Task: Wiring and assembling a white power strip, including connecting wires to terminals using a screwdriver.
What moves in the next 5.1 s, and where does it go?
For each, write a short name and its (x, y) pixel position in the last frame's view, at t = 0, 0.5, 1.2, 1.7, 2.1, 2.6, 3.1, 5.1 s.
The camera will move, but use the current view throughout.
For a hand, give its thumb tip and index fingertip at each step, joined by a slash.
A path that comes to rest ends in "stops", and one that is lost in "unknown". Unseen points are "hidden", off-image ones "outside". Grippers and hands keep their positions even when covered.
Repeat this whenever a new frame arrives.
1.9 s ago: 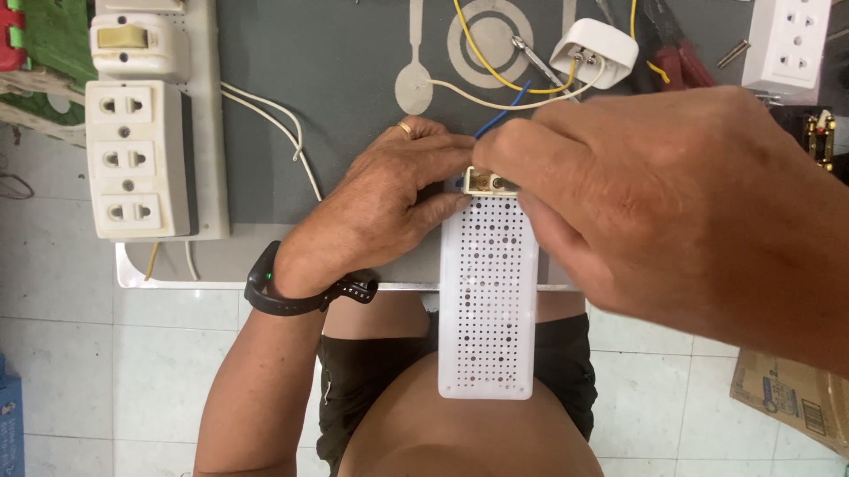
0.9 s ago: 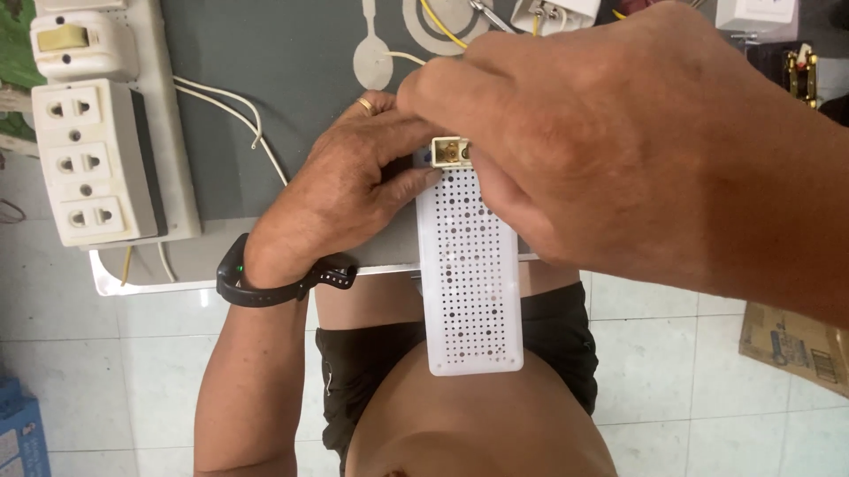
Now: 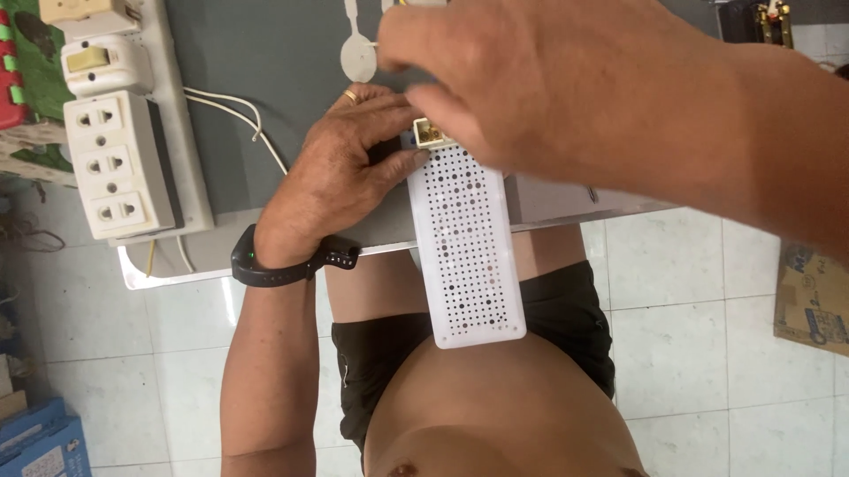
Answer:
white perforated mounting board with fuse holder: (466, 231) (466, 230) (468, 232) (462, 196) (462, 196) (459, 190) (456, 199) (463, 193)
black screwdriver with blue cap: hidden hidden hidden (431, 88) (439, 84) (438, 74) (417, 86) (448, 53)
left hand: (428, 154)/(440, 109) (430, 156)/(439, 113) (432, 157)/(436, 121) (410, 119)/(417, 88) (411, 119)/(418, 75) (407, 118)/(404, 80) (411, 120)/(409, 79) (410, 119)/(410, 73)
right hand: (428, 71)/(451, 81) (443, 115)/(399, 98) (454, 104)/(402, 87) (423, 52)/(425, 43) (411, 49)/(478, 51) (495, 63)/(497, 42) (447, 30)/(474, 43) outside/(534, 7)

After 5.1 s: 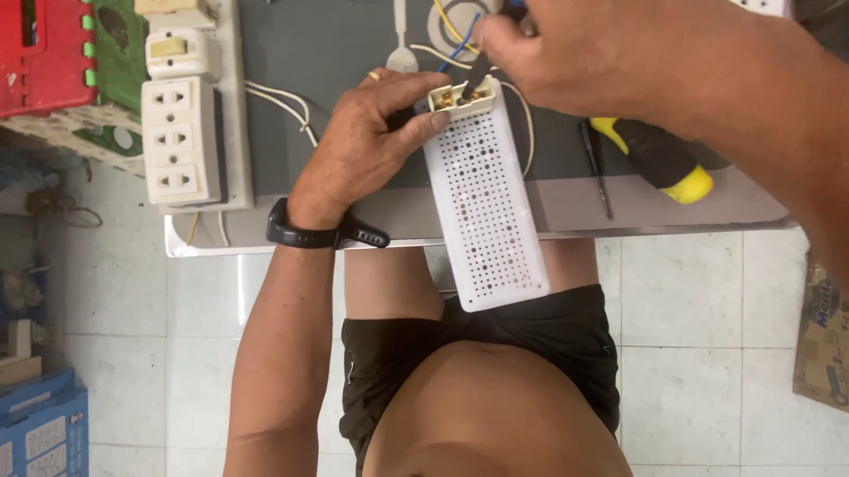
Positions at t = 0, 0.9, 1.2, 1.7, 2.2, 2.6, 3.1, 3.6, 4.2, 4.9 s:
white perforated mounting board with fuse holder: (484, 195) (487, 203) (471, 164) (473, 157) stops
black screwdriver with blue cap: (483, 64) (619, 171) (736, 254) (804, 158) (785, 156) (777, 158) (635, 74) (615, 46) (603, 90) (547, 42)
white switch with green rocker and wires: hidden (573, 20) (573, 20) (573, 20) outside outside outside outside outside (437, 4)
left hand: (443, 119)/(447, 79) (463, 120)/(472, 87) (444, 84)/(449, 47) (579, 3)/outside outside outside outside (491, 113)/outside (457, 65)/outside (450, 71)/(454, 4)
right hand: (557, 9)/(563, 28) (593, 172)/(637, 115) (789, 244)/(797, 220) (822, 168)/(848, 151) (808, 164)/(831, 146) (789, 171)/(824, 171) (522, 95)/(587, 11) (527, 54)/(506, 96) (532, 86)/(547, 115) (498, 57)/(498, 85)

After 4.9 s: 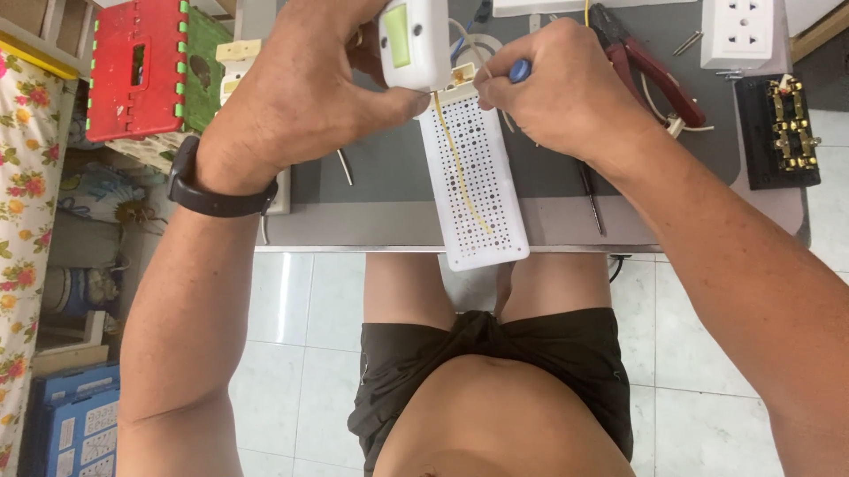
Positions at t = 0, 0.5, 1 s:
black screwdriver with blue cap: (520, 70) (501, 71) (502, 75)
white switch with green rocker and wires: (414, 42) (395, 43) (400, 52)
left hand: (422, 90)/(421, 41) (404, 100)/(422, 33) (408, 100)/(415, 44)

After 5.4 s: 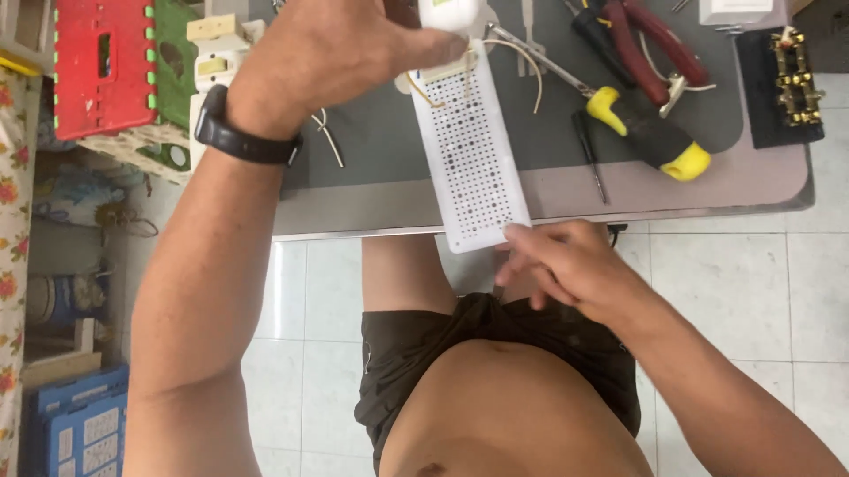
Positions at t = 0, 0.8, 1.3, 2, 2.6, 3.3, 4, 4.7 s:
white perforated mounting board with fuse holder: (467, 148) (489, 122) (492, 134) (484, 153) (484, 153) (484, 153) (484, 153) (510, 117)
black screwdriver with blue cap: hidden (538, 293) (541, 299) (540, 88) (546, 41) (520, 51) (591, 257) (539, 302)
white switch with green rocker and wires: (451, 13) (440, 18) outside (453, 9) (450, 15) (414, 31) (457, 53) (440, 56)
left hand: (457, 46)/(405, 40) (459, 78)/outside (464, 53)/(438, 6) (473, 55)/(428, 25) (466, 68)/(439, 19) (429, 80)/(409, 35) (456, 106)/(483, 14) (450, 125)/outside
right hand: (508, 231)/(495, 257) (518, 230)/(488, 222) (523, 229)/(491, 215) (502, 120)/(513, 76) (498, 70)/(508, 66) (479, 58)/(495, 58) (527, 251)/(604, 294) (514, 236)/(495, 259)

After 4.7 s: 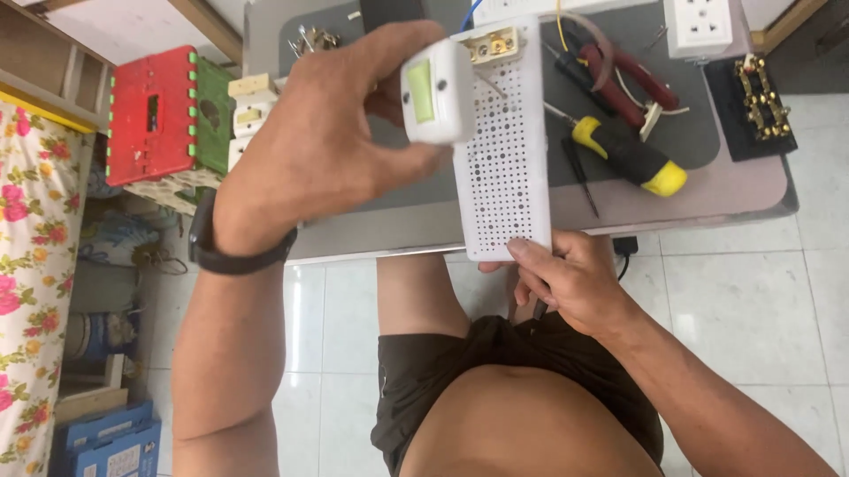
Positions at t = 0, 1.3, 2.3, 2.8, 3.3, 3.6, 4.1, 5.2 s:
white perforated mounting board with fuse holder: (504, 143) (473, 148) (465, 173) (471, 169) (468, 164) (469, 166) (465, 170) (480, 171)
black screwdriver with blue cap: (541, 306) (540, 302) (524, 298) (520, 297) (521, 294) (522, 298) (520, 301) (560, 314)
white switch with green rocker and wires: (436, 93) (444, 107) (438, 153) (436, 146) (424, 125) (433, 130) (437, 136) (474, 129)
left hand: (447, 144)/(460, 50) (448, 141)/(417, 91) (471, 172)/(417, 120) (482, 170)/(412, 138) (443, 160)/(388, 115) (460, 166)/(392, 115) (468, 168)/(401, 120) (483, 159)/(473, 118)
right hand: (514, 245)/(499, 269) (487, 285)/(539, 314) (479, 285)/(477, 293) (477, 283)/(500, 303) (476, 280)/(472, 294) (476, 283)/(495, 311) (473, 287)/(483, 308) (503, 239)/(477, 269)

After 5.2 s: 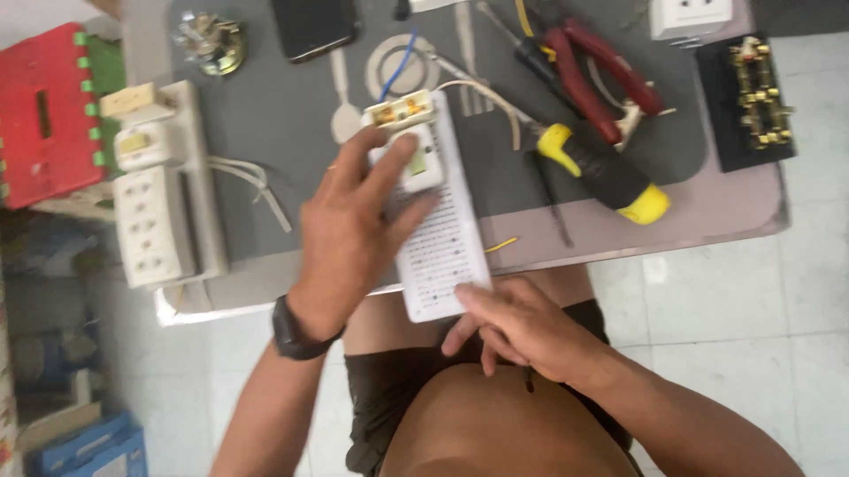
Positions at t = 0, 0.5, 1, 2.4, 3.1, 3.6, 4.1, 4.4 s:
white perforated mounting board with fuse holder: (427, 208) (432, 214) (420, 199) (404, 214) stops
black screwdriver with blue cap: (528, 376) hidden hidden (439, 114) (439, 127) (431, 129) (511, 50) (507, 39)
white switch with green rocker and wires: (415, 159) (411, 165) (412, 151) (396, 166) stops
long metal screw: (638, 22) (638, 22) hidden (388, 159) (383, 155) (369, 150) hidden hidden
left hand: (430, 194)/(412, 146) (411, 202)/(404, 149) (421, 186)/(405, 135) (404, 197)/(390, 141) (399, 198)/(387, 135) (402, 199)/(380, 125) (402, 198)/(390, 134) (401, 197)/(385, 136)
right hand: (460, 291)/(435, 316) (707, 29)/(711, 62) (659, 3)/outside (412, 152)/(423, 158) (412, 143)/(413, 141) (399, 144)/(400, 134) (397, 146)/(405, 143) (417, 135)/(368, 152)

